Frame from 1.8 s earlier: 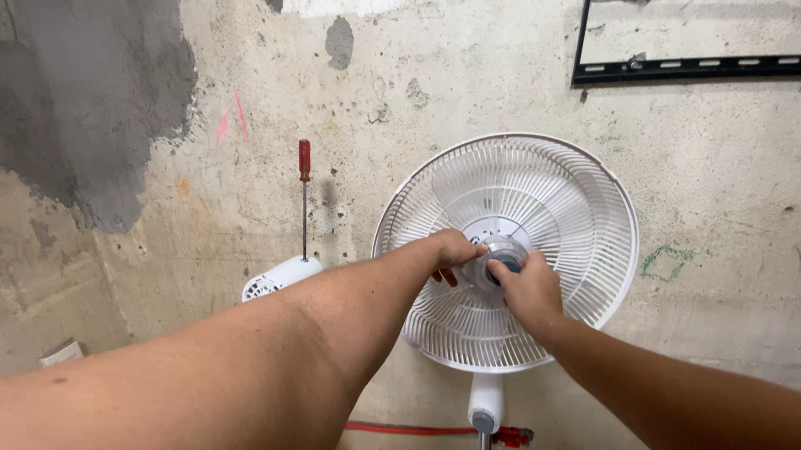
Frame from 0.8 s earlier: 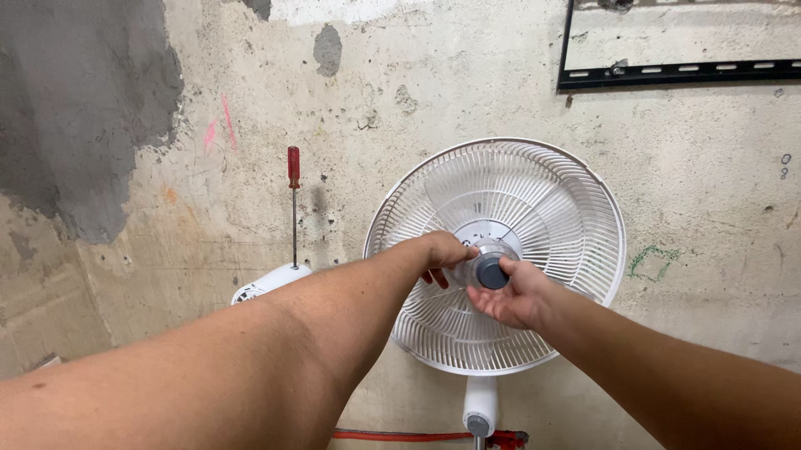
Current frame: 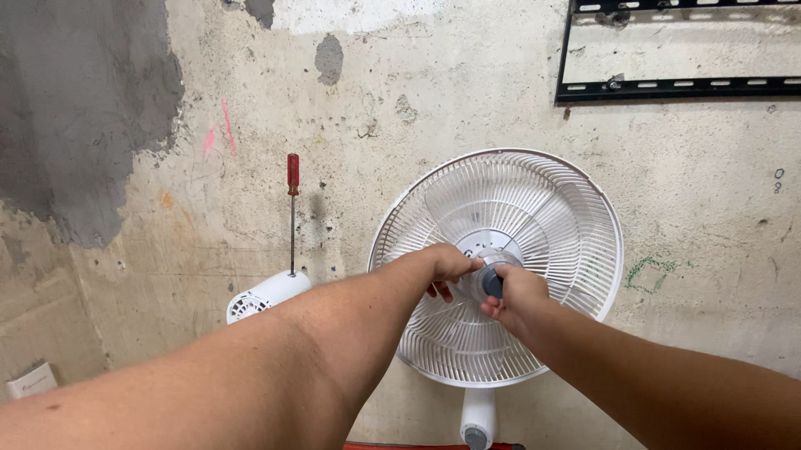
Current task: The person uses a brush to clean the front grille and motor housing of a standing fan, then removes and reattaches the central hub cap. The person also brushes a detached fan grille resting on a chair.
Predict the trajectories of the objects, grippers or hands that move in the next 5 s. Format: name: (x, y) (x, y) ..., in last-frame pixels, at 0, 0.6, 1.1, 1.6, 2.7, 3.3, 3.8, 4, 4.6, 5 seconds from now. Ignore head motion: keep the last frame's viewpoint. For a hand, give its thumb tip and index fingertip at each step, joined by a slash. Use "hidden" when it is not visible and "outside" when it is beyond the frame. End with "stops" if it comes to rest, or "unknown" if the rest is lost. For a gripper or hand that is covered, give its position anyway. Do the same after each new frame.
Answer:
left hand: (482, 262)/(463, 273) (480, 261)/(458, 268) (481, 262)/(460, 273) (474, 262)/(452, 273) (478, 316)/(457, 310) (605, 397)/(558, 374) outside/(715, 436) outside outside outside
right hand: (499, 268)/(499, 281) (500, 268)/(492, 287) (497, 267)/(492, 281) (491, 268)/(499, 290) (528, 317)/(527, 335) (674, 395)/(667, 402) outside outside outside outside

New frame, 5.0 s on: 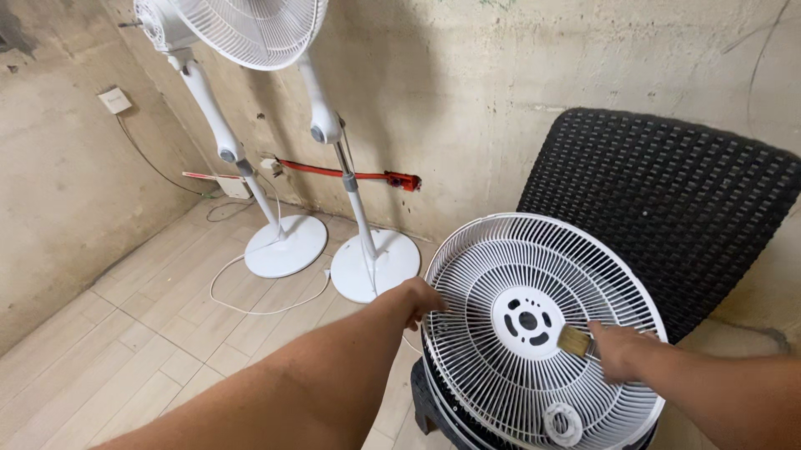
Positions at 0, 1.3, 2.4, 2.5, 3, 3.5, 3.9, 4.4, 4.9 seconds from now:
white plastic fan grille: (536, 325) (533, 289) (423, 226) (423, 228) (430, 209) (372, 148) (297, 136) (212, 73) (141, 99)
yellow and black paintbrush: (596, 349) (573, 313) (569, 325) (563, 329) (565, 267) (523, 181) (466, 137) (412, 63) (379, 36)
white plastic locking ring: (562, 424) (579, 348) (547, 315) (542, 323) (505, 307) (505, 307) hidden hidden hidden
left hand: (449, 306)/(428, 306) (420, 258)/(421, 261) (334, 241)/(336, 236) (332, 241)/(333, 238) (341, 223)/(344, 219) (259, 169)/(264, 170) (170, 121)/(180, 138) (51, 14)/(72, 28) outside/(50, 27)
right hand: (610, 379)/(594, 326) (581, 350)/(571, 324) (550, 318)/(551, 312) (546, 327)/(547, 316) (552, 233)/(545, 245) (472, 164)/(473, 165) (396, 113)/(400, 122) (299, 18)/(312, 56) outside

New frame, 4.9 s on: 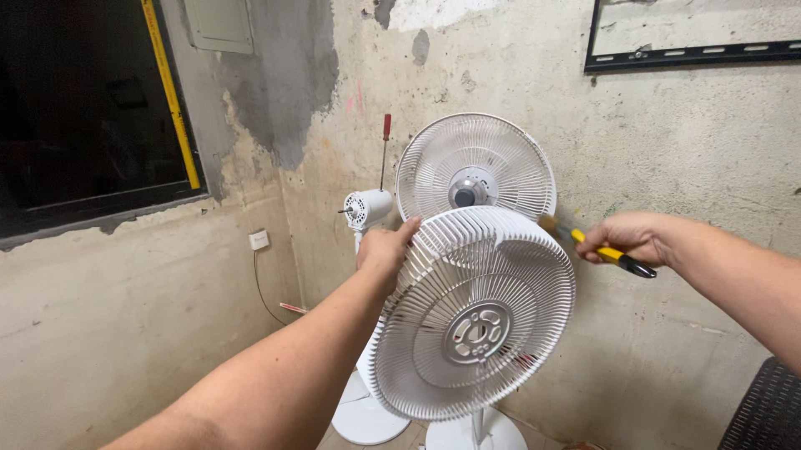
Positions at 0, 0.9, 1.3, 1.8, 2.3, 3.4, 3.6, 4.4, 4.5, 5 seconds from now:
white plastic fan grille: (473, 319) (458, 277) (446, 271) (429, 258) (429, 263) (412, 270) (417, 268) (414, 269) (414, 269) (386, 278)
yellow and black paintbrush: (596, 246) (510, 167) (484, 149) (450, 124) (419, 115) (419, 117) (404, 130) (399, 122) (387, 134) (412, 147)
left hand: (418, 224)/(408, 249) (382, 200)/(385, 222) (380, 196)/(378, 218) (361, 188)/(372, 204) (361, 189)/(369, 206) (360, 196)/(362, 216) (359, 194)/(363, 212) (358, 192)/(360, 210) (357, 192)/(358, 211) (343, 211)/(358, 224)
right hand: (580, 244)/(582, 244) (529, 173)/(515, 164) (509, 146)/(508, 142) (470, 94)/(478, 89) (427, 86)/(440, 88) (421, 87)/(429, 80) (406, 99)/(414, 92) (397, 94)/(407, 89) (389, 108)/(396, 103) (414, 116)/(429, 114)

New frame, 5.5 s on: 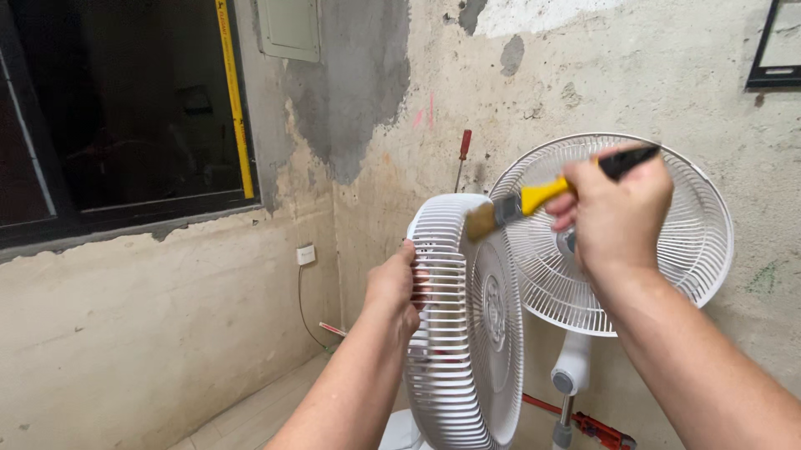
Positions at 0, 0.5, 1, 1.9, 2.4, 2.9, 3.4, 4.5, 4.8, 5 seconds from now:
white plastic fan grille: (468, 323) (440, 309) (452, 307) (434, 302) (407, 296) (388, 277) (394, 271) (405, 264) (394, 262) (393, 262)
yellow and black paintbrush: (553, 191) (512, 179) (513, 185) (493, 198) (446, 185) (414, 157) (387, 147) (403, 181) (424, 166) (406, 152)
left hand: (407, 241)/(420, 258) (401, 235)/(407, 255) (412, 236)/(419, 252) (362, 250)/(378, 259) (356, 238)/(357, 260) (353, 216)/(352, 236) (364, 211)/(367, 230) (335, 210)/(340, 223) stops
right hand: (571, 164)/(591, 161) (520, 152)/(545, 143) (517, 164)/(540, 153) (502, 178)/(521, 171) (452, 163)/(466, 156) (411, 134)/(417, 129) (388, 124)/(397, 114) (406, 164)/(422, 157) (432, 146)/(444, 140) (414, 133)/(429, 126)

